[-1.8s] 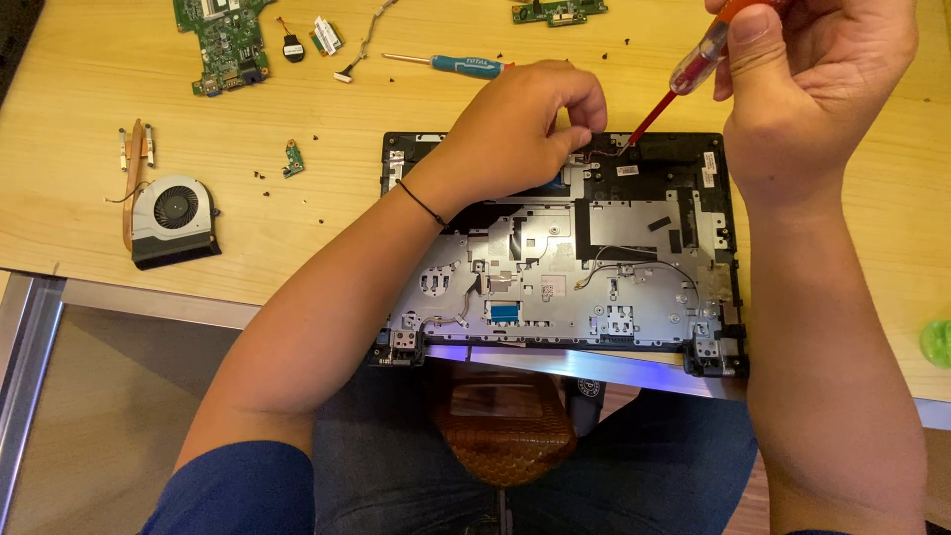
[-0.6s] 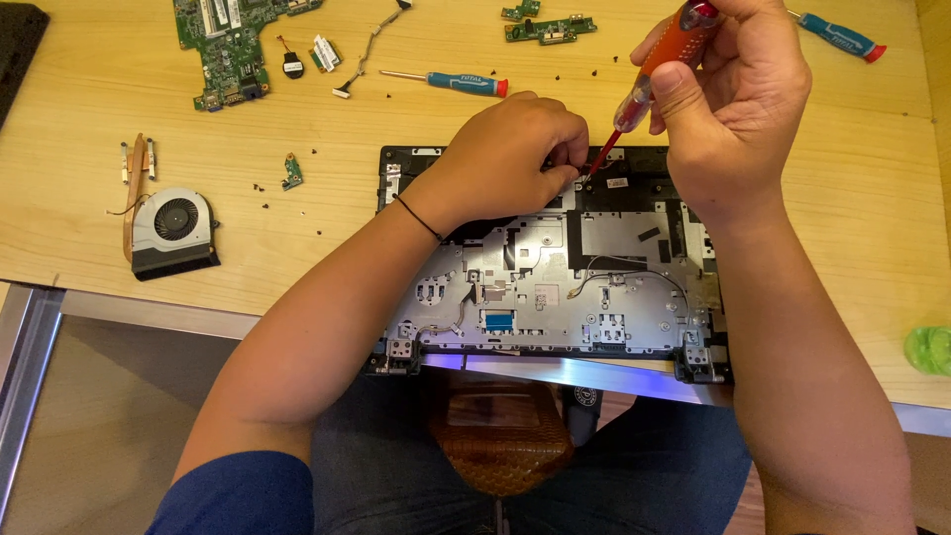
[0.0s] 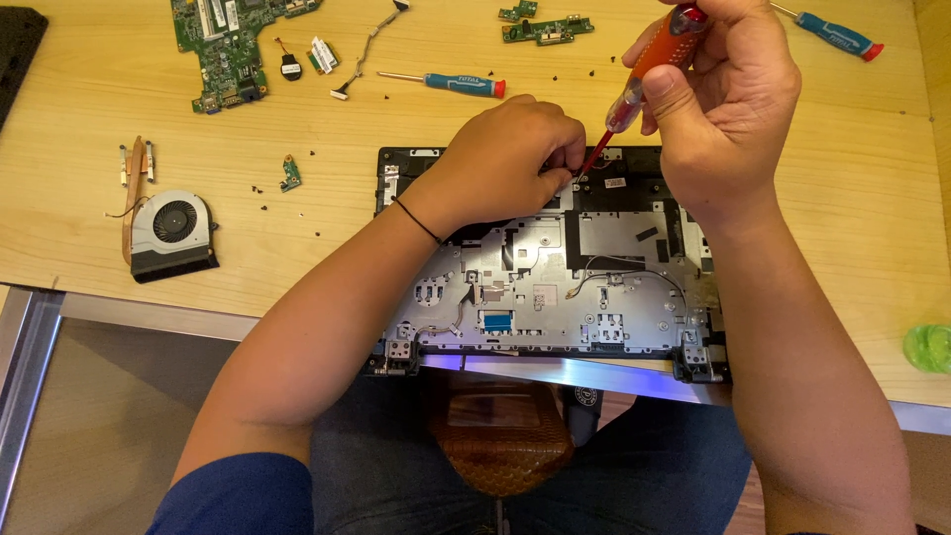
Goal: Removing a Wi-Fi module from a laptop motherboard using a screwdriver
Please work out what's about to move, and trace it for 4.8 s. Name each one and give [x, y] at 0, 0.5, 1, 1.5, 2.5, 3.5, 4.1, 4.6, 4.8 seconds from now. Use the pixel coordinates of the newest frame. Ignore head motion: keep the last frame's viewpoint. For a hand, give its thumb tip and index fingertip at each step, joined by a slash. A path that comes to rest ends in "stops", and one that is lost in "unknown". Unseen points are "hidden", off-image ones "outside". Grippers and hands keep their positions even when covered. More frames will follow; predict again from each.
red-orange screwdriver: [639, 88] [657, 82] [648, 86] [684, 67] [651, 86] [855, 60] [747, 37] [549, 125] [547, 126]
left hand: [557, 172]/[568, 170] [553, 165]/[568, 167] [551, 164]/[566, 164] [549, 164]/[565, 167] [550, 167]/[566, 166] [552, 167]/[564, 170] [518, 137]/[532, 135] [465, 148]/[484, 151] [466, 142]/[480, 142]
right hand: [652, 60]/[675, 8] [673, 47]/[701, 4] [661, 56]/[674, 6] [716, 25]/outside [667, 57]/outside [922, 14]/outside outside [573, 103]/[585, 71] [573, 104]/[585, 70]

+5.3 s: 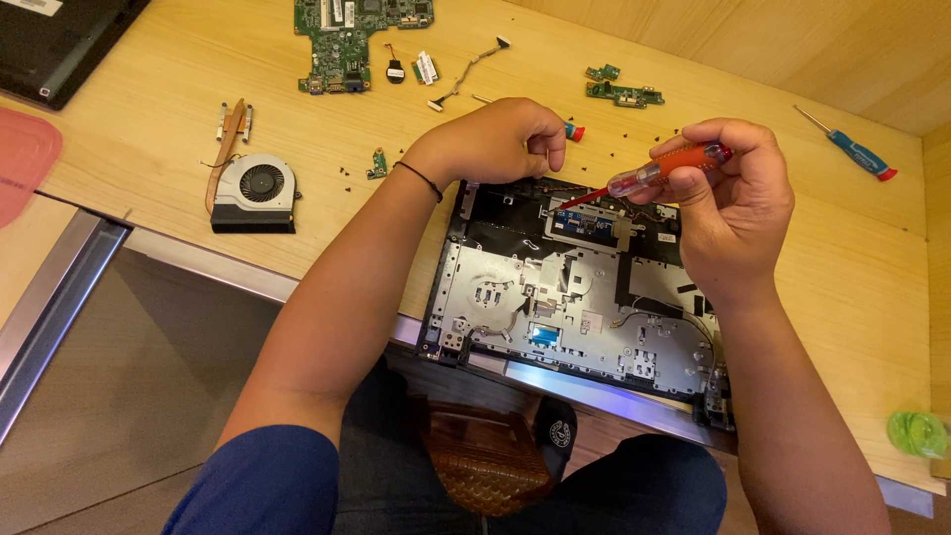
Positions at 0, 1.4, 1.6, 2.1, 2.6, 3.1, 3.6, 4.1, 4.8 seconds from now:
red-orange screwdriver: [648, 177] [578, 159] [587, 158] [593, 142] [597, 140] [580, 141] [597, 140] [562, 147] [560, 139]
left hand: [543, 167]/[553, 173] [521, 137]/[551, 141] [535, 149]/[553, 149] [524, 161]/[532, 168] [515, 177]/[518, 180] [512, 182]/[517, 183] [514, 210]/[519, 178] [554, 165]/[558, 166] [573, 171]/[577, 163]
right hand: [677, 165]/[691, 140] [568, 133]/[611, 120] [586, 144]/[615, 117] [599, 124]/[625, 104] [604, 123]/[626, 102] [586, 144]/[585, 134] [611, 138]/[603, 126] [586, 144]/[566, 149] [567, 108]/[594, 103]

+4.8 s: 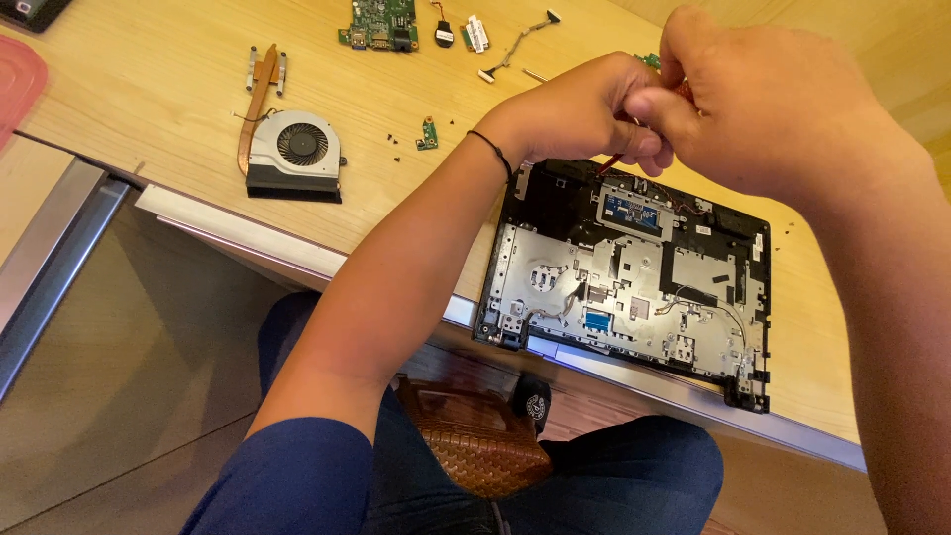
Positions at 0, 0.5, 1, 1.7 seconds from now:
red-orange screwdriver: [648, 125] [658, 122] [685, 125] [676, 137]
left hand: [657, 158]/[667, 151] [658, 154]/[658, 108] [684, 181]/[657, 138] [684, 182]/[644, 141]
right hand: [663, 94]/[684, 92] [679, 115]/[676, 94] [691, 125]/[721, 61] [683, 134]/[707, 84]

